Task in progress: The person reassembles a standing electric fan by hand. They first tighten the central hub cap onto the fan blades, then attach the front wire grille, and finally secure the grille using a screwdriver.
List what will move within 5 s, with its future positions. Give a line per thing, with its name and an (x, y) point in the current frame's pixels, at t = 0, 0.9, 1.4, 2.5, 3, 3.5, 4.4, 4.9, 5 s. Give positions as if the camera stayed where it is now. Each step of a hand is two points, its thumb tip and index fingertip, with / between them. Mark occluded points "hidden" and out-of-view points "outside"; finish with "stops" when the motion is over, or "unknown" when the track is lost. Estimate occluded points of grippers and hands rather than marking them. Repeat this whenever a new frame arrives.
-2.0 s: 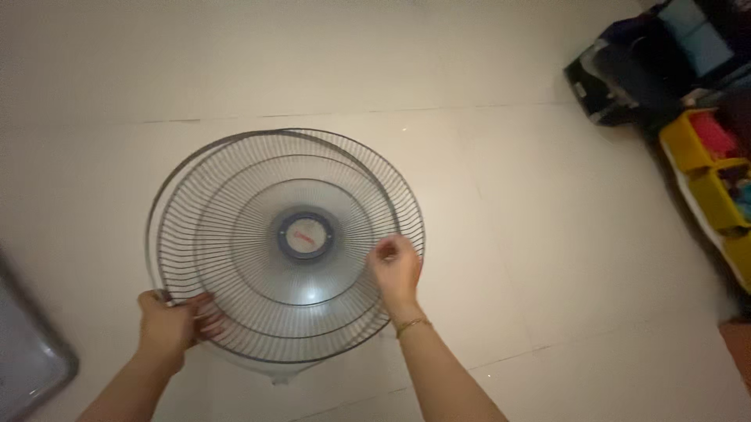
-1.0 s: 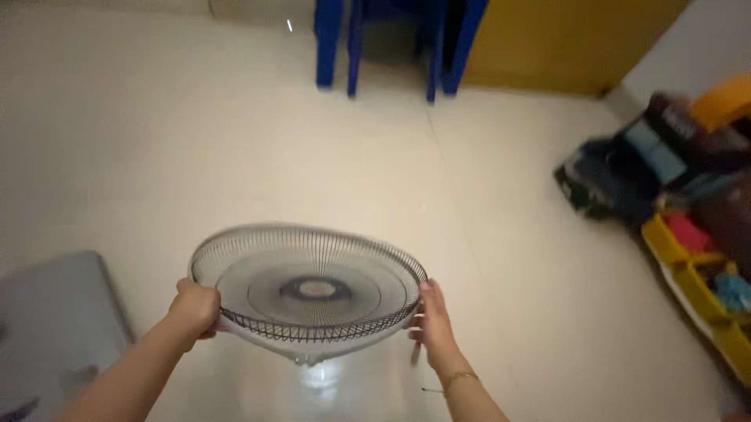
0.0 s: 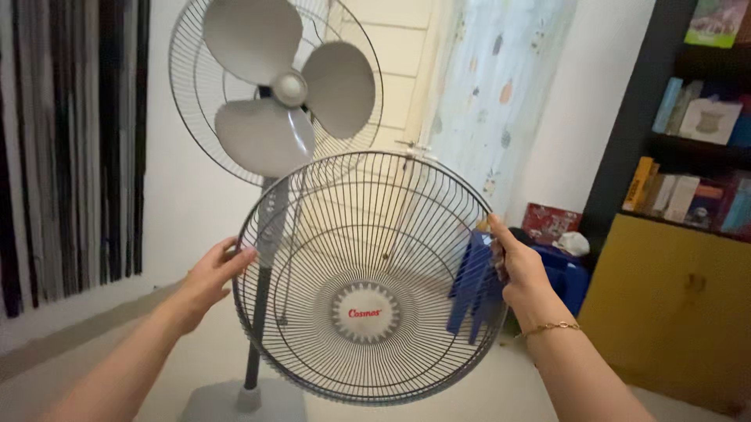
round wire front fan grille with rim band and red logo: (368, 281) (301, 159) (279, 146) (335, 140) (327, 143) (311, 148) (323, 170) (314, 165) (306, 170)
left hand: (250, 251)/(236, 244) (146, 104)/(120, 140) (109, 80)/(95, 138) (162, 231)/(196, 249) (158, 242)/(194, 256) (120, 237)/(161, 265) (144, 239)/(174, 270) (132, 240)/(167, 274) (125, 244)/(161, 277)
right hand: (491, 218)/(496, 244) (419, 264)/(380, 270) (443, 243)/(408, 239) (446, 255)/(419, 285) (443, 254)/(416, 280) (404, 283)/(384, 278) (403, 327)/(411, 309) (409, 313)/(412, 290) (423, 300)/(419, 277)

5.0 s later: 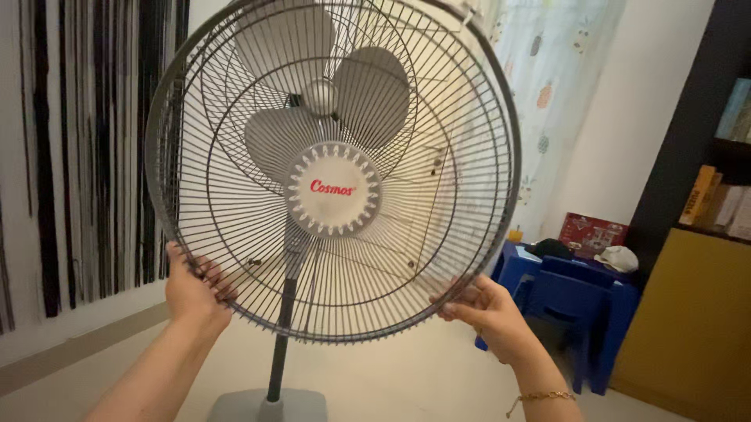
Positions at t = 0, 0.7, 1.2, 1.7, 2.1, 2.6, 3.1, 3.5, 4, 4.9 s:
round wire front fan grille with rim band and red logo: (334, 176) (326, 201) (363, 216) (371, 227) (365, 240) (359, 249) (354, 259) (336, 283) (330, 286) (323, 232)
left hand: (166, 244)/(197, 276) (159, 262)/(191, 291) (190, 258)/(209, 281) (169, 191)/(185, 216) (176, 155)/(194, 168) (182, 136)/(205, 153) (209, 122)/(208, 151) (272, 110)/(249, 155) (253, 126)/(229, 170) (210, 85)/(192, 122)
right hand: (448, 307)/(444, 284) (502, 243)/(487, 249) (525, 231)/(513, 247) (528, 227)/(515, 244) (528, 224)/(518, 240) (522, 228)/(515, 236) (521, 229)/(510, 235) (499, 224)/(496, 233) (481, 228)/(462, 232) (451, 283)/(433, 282)

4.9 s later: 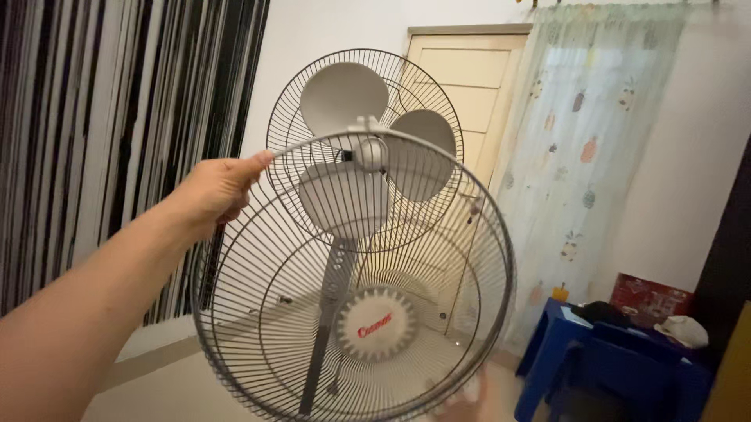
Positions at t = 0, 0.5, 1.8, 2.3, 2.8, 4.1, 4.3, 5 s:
round wire front fan grille with rim band and red logo: (359, 287) (365, 242) (345, 181) (353, 185) (353, 181) (350, 176) (350, 177) (361, 185)
left hand: (270, 154)/(252, 186) (267, 116)/(246, 152) (231, 207)/(248, 221) (235, 206)/(249, 214) (237, 202)/(251, 205) (239, 195)/(253, 192) (239, 193)/(253, 190) (247, 156)/(263, 162)
right hand: (489, 348)/(470, 345) (463, 350)/(429, 366) (427, 261)/(405, 256) (423, 260)/(396, 250) (427, 260)/(399, 249) (426, 248)/(412, 243) (437, 241)/(427, 235) (464, 219)/(451, 216)

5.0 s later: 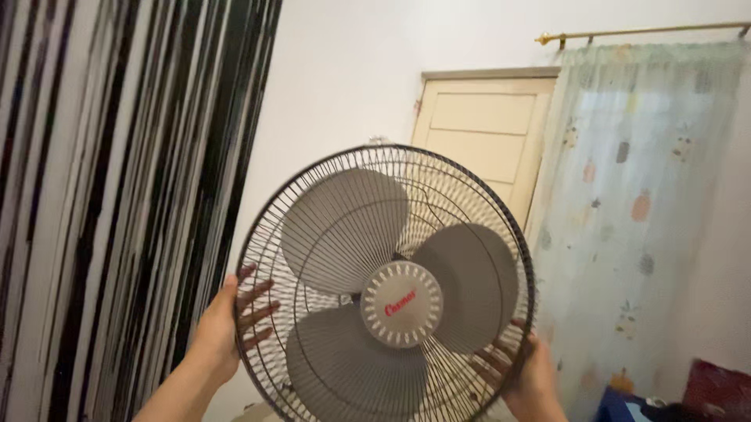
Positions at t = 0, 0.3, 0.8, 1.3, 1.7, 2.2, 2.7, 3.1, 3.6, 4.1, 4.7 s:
round wire front fan grille with rim band and red logo: (388, 295) (392, 294) (392, 294) (392, 297) (388, 298) (376, 298) (376, 305) (372, 299) stops
left hand: (229, 273)/(252, 271) (233, 273)/(256, 268) (242, 241)/(259, 245) (272, 195)/(285, 201) (323, 155)/(327, 167) (325, 153)/(327, 173) (356, 152)/(353, 163) (351, 147)/(348, 160) (358, 144)/(353, 160) (373, 146)/(374, 147) (372, 142)/(374, 148)
right hand: (529, 337)/(506, 325) (540, 320)/(509, 319) (545, 321)/(512, 319) (546, 324)/(514, 325) (542, 322)/(510, 322) (534, 326)/(506, 323) (538, 329)/(510, 324) (532, 328)/(502, 325) (535, 328)/(505, 327) stops

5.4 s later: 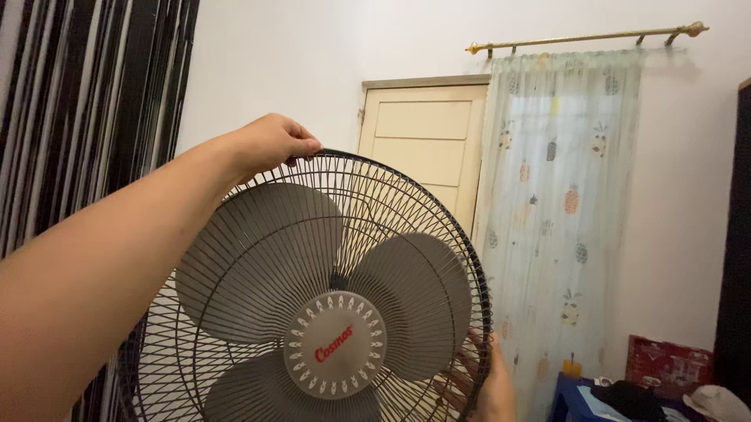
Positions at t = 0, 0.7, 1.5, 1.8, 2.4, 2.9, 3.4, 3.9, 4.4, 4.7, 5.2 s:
round wire front fan grille with rim band and red logo: (313, 325) (315, 324) (340, 326) (353, 315) (348, 324) (345, 325) (332, 319) (332, 320) (339, 304) (325, 298) (322, 320)
left hand: (319, 144)/(318, 152) (331, 145)/(330, 156) (159, 145)/(173, 143) (163, 287)/(174, 282) (173, 269)/(189, 265) (184, 245)/(190, 230) (175, 236)/(194, 230) (196, 272)/(171, 242) outside/(203, 420) outside/(198, 417) outside
right hand: (499, 335)/(467, 334) (495, 336)/(466, 329) (493, 276)/(476, 279) (490, 276)/(475, 280) (508, 306)/(488, 306) (504, 328)/(489, 327) (499, 303)/(477, 297) (476, 281)/(484, 276) outside/(429, 411) outside/(426, 408) outside

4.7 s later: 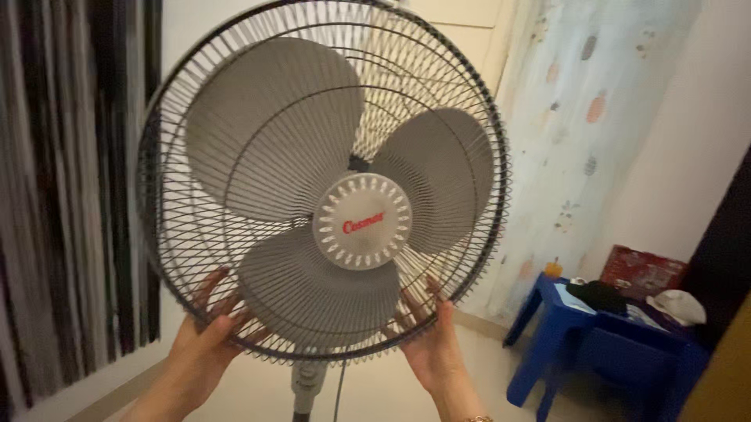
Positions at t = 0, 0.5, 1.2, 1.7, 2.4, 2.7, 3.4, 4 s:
round wire front fan grille with rim band and red logo: (332, 188) (378, 221) stops
thin screwdriver with red handle: hidden hidden outside outside outside (630, 344) (513, 70) (495, 50)
left hand: (227, 310)/(223, 274) (214, 316)/(182, 295) outside outside outside (542, 368)/(562, 345) (398, 6)/outside outside
right hand: (451, 305)/(428, 280) (483, 334)/(481, 307) outside outside outside (652, 395)/(634, 381) (552, 87)/(532, 86) (531, 68)/(514, 61)

